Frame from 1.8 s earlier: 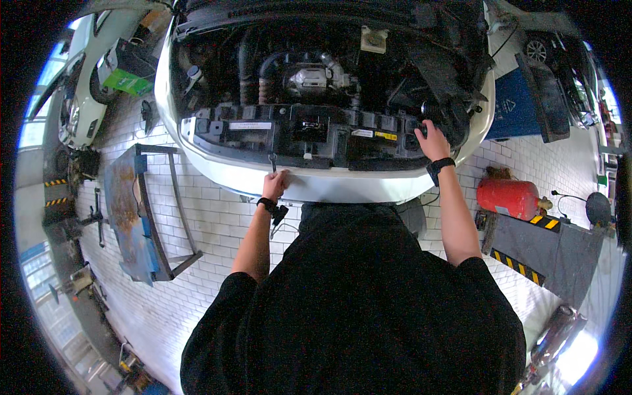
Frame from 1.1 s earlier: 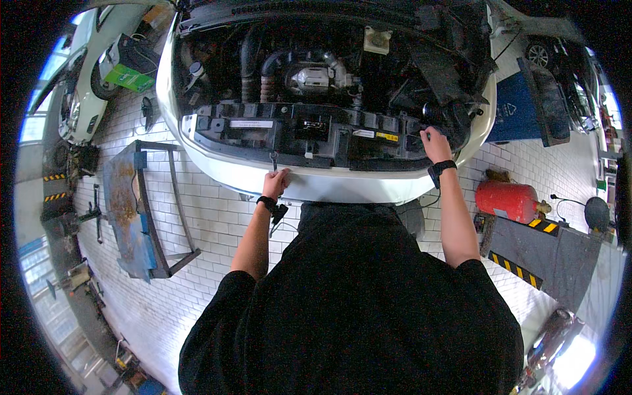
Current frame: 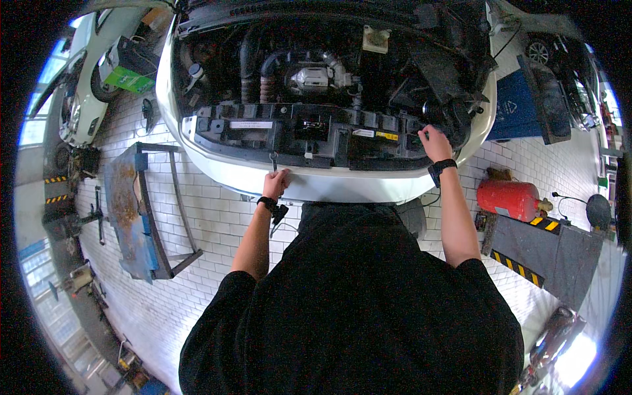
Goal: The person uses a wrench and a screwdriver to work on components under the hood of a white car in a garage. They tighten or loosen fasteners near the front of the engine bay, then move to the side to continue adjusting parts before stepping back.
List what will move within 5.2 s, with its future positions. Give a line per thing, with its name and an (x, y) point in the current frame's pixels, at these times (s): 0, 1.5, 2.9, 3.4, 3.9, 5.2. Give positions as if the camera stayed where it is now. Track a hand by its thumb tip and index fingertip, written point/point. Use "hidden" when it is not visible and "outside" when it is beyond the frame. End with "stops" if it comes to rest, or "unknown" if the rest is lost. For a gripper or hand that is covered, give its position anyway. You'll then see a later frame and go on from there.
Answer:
silver combination wrench: (275, 164) (280, 162) (212, 309) (184, 301) (147, 244) (129, 107)
green-handled screwdriver: (426, 134) (422, 129) (226, 221) (176, 183) (174, 164) (189, 148)
left hand: (285, 168)/(286, 179) (288, 171)/(286, 185) (215, 309)/(222, 314) (189, 297)/(193, 302) (152, 242)/(152, 248) (132, 113)/(127, 121)
right hand: (418, 133)/(426, 130) (417, 128)/(423, 126) (219, 215)/(224, 208) (173, 184)/(179, 180) (171, 161)/(178, 160) (189, 145)/(196, 147)

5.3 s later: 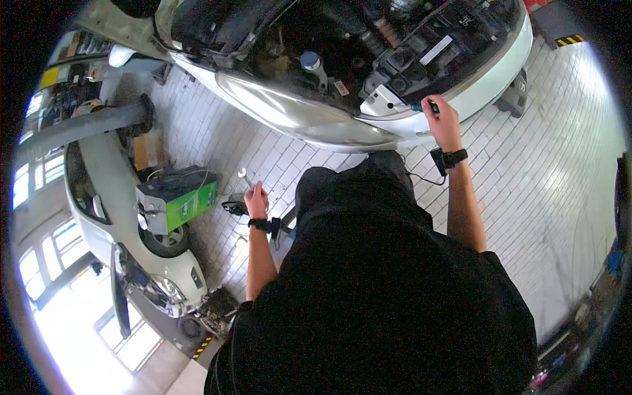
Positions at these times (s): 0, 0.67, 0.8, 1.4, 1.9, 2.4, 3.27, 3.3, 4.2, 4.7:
silver combination wrench: (247, 181) (255, 79) (260, 73) (253, 69) (254, 69) (253, 69) (251, 69) (250, 69) (258, 68) (261, 69)
green-handled screwdriver: (423, 107) (405, 106) (409, 109) (413, 98) (406, 103) (404, 107) (406, 106) (405, 104) (411, 105) (413, 105)
left hand: (258, 182)/(262, 195) (259, 87)/(255, 98) (264, 82)/(263, 91) (260, 79)/(257, 89) (260, 81)/(255, 91) (259, 79)/(254, 89) (257, 78)/(252, 88) (257, 78)/(252, 89) (264, 79)/(261, 89) (265, 78)/(262, 89)
right hand: (425, 102)/(429, 100) (402, 101)/(411, 102) (411, 100)/(424, 107) (407, 95)/(421, 95) (404, 97)/(417, 98) (405, 103)/(413, 102) (402, 102)/(415, 97) (401, 102)/(414, 97) (410, 105)/(416, 93) (414, 102)/(416, 93)

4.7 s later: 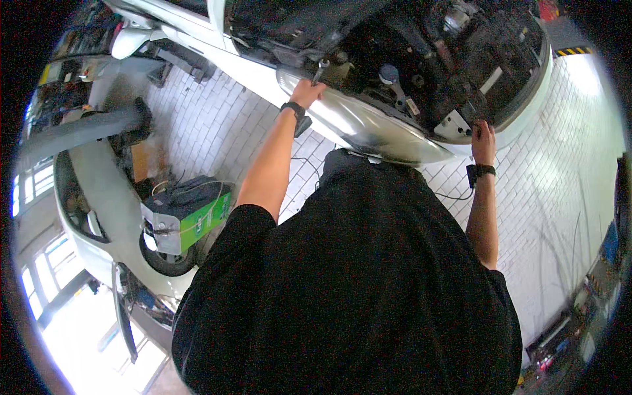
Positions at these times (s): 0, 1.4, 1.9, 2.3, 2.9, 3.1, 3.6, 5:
silver combination wrench: (318, 74) (420, 76) (436, 92) (450, 93) (480, 131) (476, 137) (471, 136) hidden
green-handled screwdriver: (474, 131) (399, 107) (413, 123) (414, 127) (331, 77) (330, 86) (326, 84) (319, 86)
left hand: (323, 85)/(318, 97) (420, 116)/(414, 110) (435, 138)/(437, 97) (435, 136)/(439, 97) (351, 70)/(351, 60) (342, 85)/(337, 81) (341, 83)/(332, 79) (329, 79)/(321, 76)
right hand: (476, 129)/(478, 121) (417, 121)/(416, 113) (425, 124)/(422, 110) (436, 116)/(433, 111) (477, 150)/(473, 154) (476, 154)/(471, 158) (479, 150)/(477, 155) (438, 109)/(438, 107)

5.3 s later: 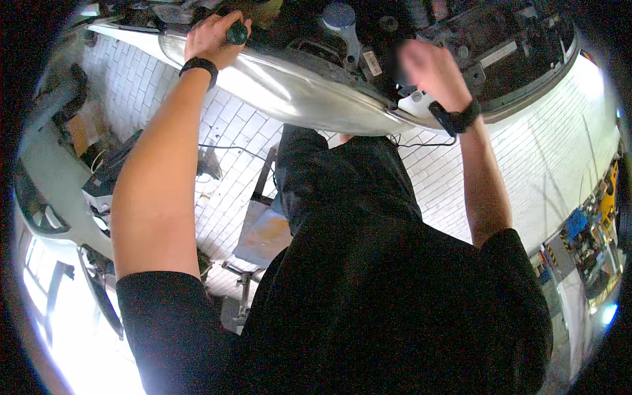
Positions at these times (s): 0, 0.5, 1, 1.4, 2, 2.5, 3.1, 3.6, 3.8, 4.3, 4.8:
silver combination wrench: hidden (375, 59) hidden hidden hidden hidden hidden (367, 25) (391, 22) (407, 49) (369, 68)
right hand: (402, 54)/(407, 61) (372, 60)/(381, 58) (375, 57)/(384, 56) (379, 50)/(383, 52) (375, 53)/(377, 54) (370, 54)/(370, 56) (372, 52)/(373, 54) (365, 30)/(375, 28) (395, 15)/(398, 14) (417, 55)/(411, 47) (367, 71)/(365, 62)

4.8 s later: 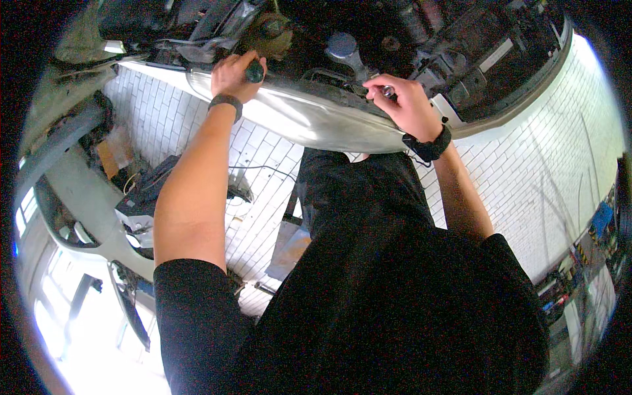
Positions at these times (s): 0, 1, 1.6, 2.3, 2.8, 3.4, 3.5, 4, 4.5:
silver combination wrench: (375, 91) (368, 113) (396, 103) (465, 190) (451, 251) (469, 230) (470, 230) (463, 241) hidden
green-handled screwdriver: (255, 71) (255, 72) (255, 71) (257, 61) (295, 148) (363, 188) (364, 185) (414, 159) hidden
left hand: (265, 61)/(256, 54) (265, 60)/(256, 58) (265, 60)/(256, 59) (267, 55)/(259, 50) (306, 138)/(308, 133) (372, 189)/(367, 185) (371, 189)/(365, 184) (414, 158)/(414, 156) (506, 149)/(501, 147)
right hand: (374, 93)/(371, 85) (363, 113)/(362, 102) (389, 104)/(385, 95) (470, 197)/(468, 194) (458, 250)/(457, 247) (467, 236)/(467, 234) (467, 236)/(468, 234) (463, 246)/(463, 244) (502, 260)/(504, 257)

